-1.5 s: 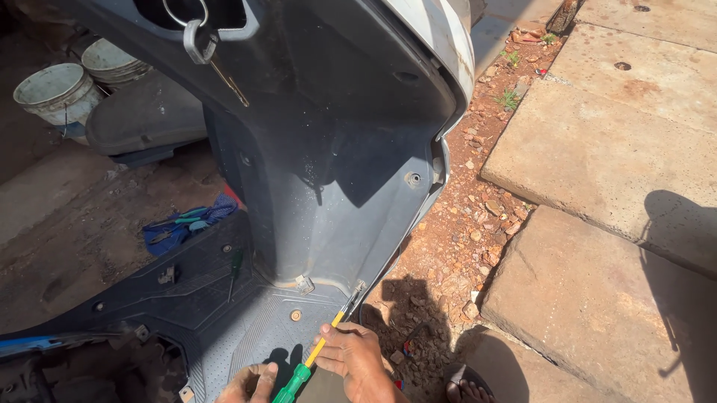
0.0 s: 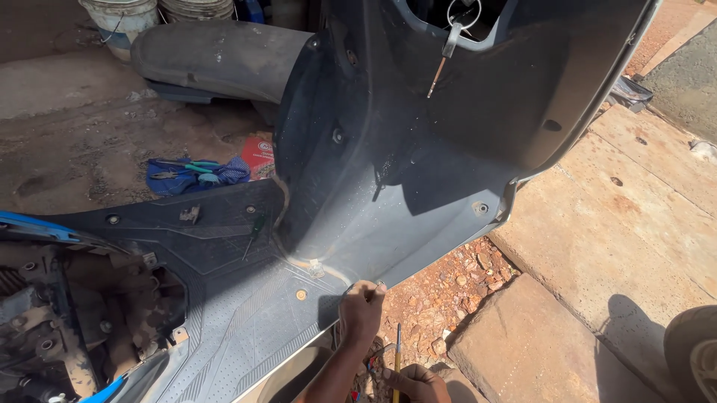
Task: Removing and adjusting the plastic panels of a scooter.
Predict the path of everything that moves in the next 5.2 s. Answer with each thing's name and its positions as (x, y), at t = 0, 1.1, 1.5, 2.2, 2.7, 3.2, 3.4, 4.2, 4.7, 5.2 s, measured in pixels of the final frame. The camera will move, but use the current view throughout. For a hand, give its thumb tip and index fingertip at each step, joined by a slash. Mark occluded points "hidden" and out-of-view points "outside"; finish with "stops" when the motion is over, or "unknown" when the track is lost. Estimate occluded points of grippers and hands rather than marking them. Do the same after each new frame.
screwdriver with yellow shaft and green handle: (397, 372) (459, 348) (461, 326) (554, 199) (493, 211) (504, 204) (509, 201) (526, 191) (508, 175) (530, 176)
long silver screw: (376, 288) (381, 310) (406, 325) (424, 243) (451, 185) (448, 179) (444, 177) (446, 178) (463, 183) (470, 184)
left hand: (379, 287)/(377, 302) (384, 314)/(385, 317) (402, 336)/(400, 319) (412, 243)/(406, 240) (436, 176)/(441, 178) (435, 174)/(438, 178) (434, 174)/(435, 180) (440, 178)/(441, 181) (461, 180)/(452, 175) (458, 178)/(456, 176)
right hand: (386, 369)/(397, 382) (433, 338)/(428, 344) (421, 327)/(418, 329) (592, 137)/(551, 153) (520, 150)/(491, 157) (512, 164)/(478, 161) (515, 184)/(483, 180) (524, 234)/(492, 230) (492, 160)/(454, 162) (520, 166)/(506, 161)

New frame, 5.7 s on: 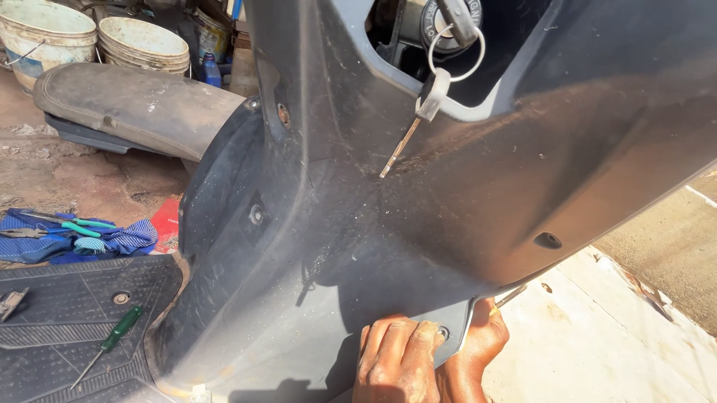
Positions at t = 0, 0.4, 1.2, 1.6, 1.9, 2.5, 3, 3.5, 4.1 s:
screwdriver with yellow shaft and green handle: (493, 309) (490, 313) (488, 309) (487, 315) (484, 311) (476, 310) (471, 310) (470, 309) (482, 296)
long silver screw: (441, 331) (442, 331) (443, 330) (437, 333) (431, 336) (423, 331) hidden hidden hidden
left hand: (435, 344)/(433, 327) (445, 353)/(431, 329) (437, 336)/(433, 331) (432, 339)/(432, 321) (440, 350)/(418, 314) (438, 341)/(409, 324) (438, 331)/(407, 336) (434, 327)/(414, 330) (437, 322)/(423, 313)
right hand: (484, 294)/(464, 295) (479, 289)/(440, 288) (478, 285)/(459, 289) (474, 287)/(457, 293) (474, 285)/(455, 288) (468, 284)/(449, 291) (463, 283)/(447, 287) (465, 280)/(445, 290) (471, 273)/(454, 277)

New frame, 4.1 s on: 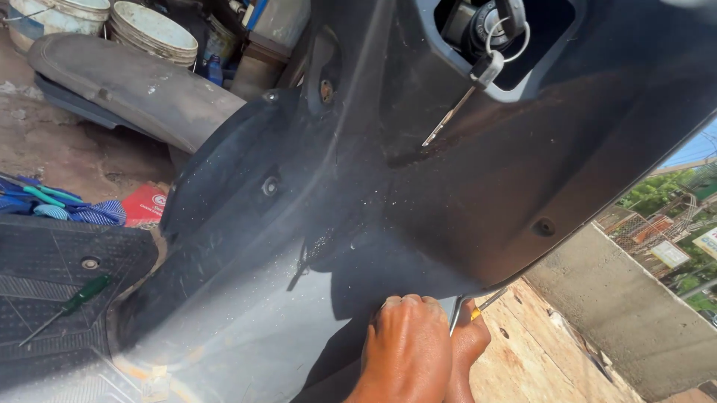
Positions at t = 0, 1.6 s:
screwdriver with yellow shaft and green handle: (473, 315) (592, 268)
left hand: (437, 330)/(422, 322) (433, 331)/(417, 342)
right hand: (464, 293)/(447, 295) (537, 236)/(555, 212)

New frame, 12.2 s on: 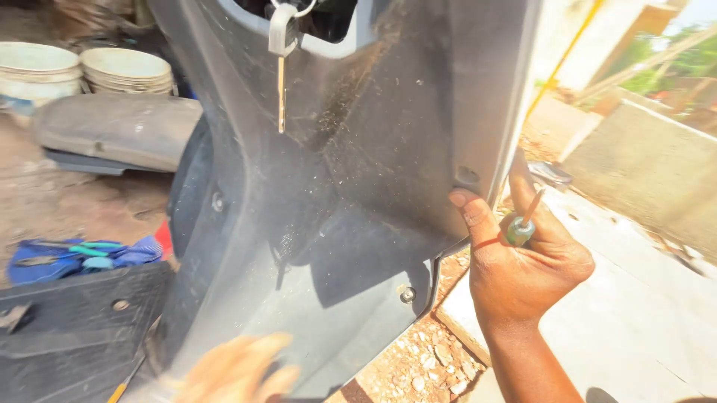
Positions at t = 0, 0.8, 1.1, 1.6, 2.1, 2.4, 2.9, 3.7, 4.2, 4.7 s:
small dark green screwdriver: (522, 227) (500, 278) (494, 280) (494, 278) (491, 275) (491, 279) (494, 278) (478, 270) stops
long silver screw: (406, 294) (411, 280) (413, 275) hidden hidden hidden hidden hidden hidden (393, 268)
right hand: (462, 196)/(516, 163) (464, 250)/(496, 214) (456, 252)/(483, 219) (462, 251)/(480, 225) (459, 247)/(477, 222) (460, 247)/(475, 222) (461, 245)/(474, 224) (456, 243)/(442, 239) stops

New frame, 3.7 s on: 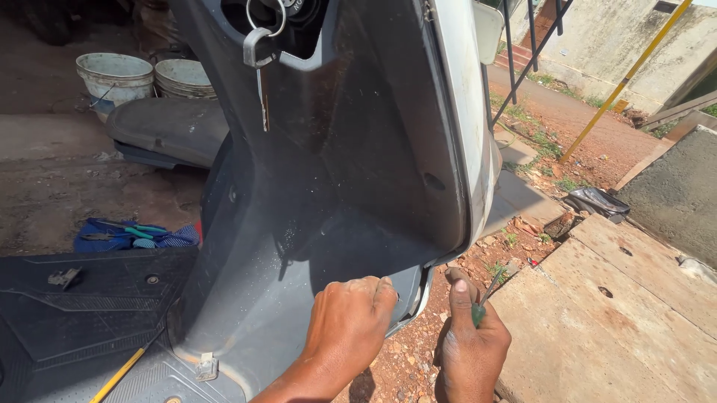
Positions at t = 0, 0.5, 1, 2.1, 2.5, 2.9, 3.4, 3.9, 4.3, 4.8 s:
small dark green screwdriver: (479, 310) (477, 307) (478, 306) (551, 309) (542, 201) (564, 212) (550, 212) (554, 212) stops
long silver screw: hidden hidden (391, 295) (392, 296) (386, 199) (394, 194) (404, 194) (409, 193) (413, 192) (425, 193)
left hand: (389, 285)/(375, 312) (389, 299)/(379, 303) (394, 308)/(375, 308) (395, 323)/(397, 305) (411, 224)/(406, 211) (415, 211)/(414, 203) (424, 214)/(421, 198) (425, 201)/(425, 210) (422, 208)/(414, 214) (441, 201)/(442, 227)
right hand: (460, 281)/(450, 274) (456, 280)/(446, 273) (458, 280)/(447, 274) (493, 283)/(486, 271) (486, 165)/(488, 135) (522, 172)/(512, 170) (503, 180)/(498, 150) (501, 184)/(499, 146) (509, 184)/(505, 148) (505, 182)/(506, 144)

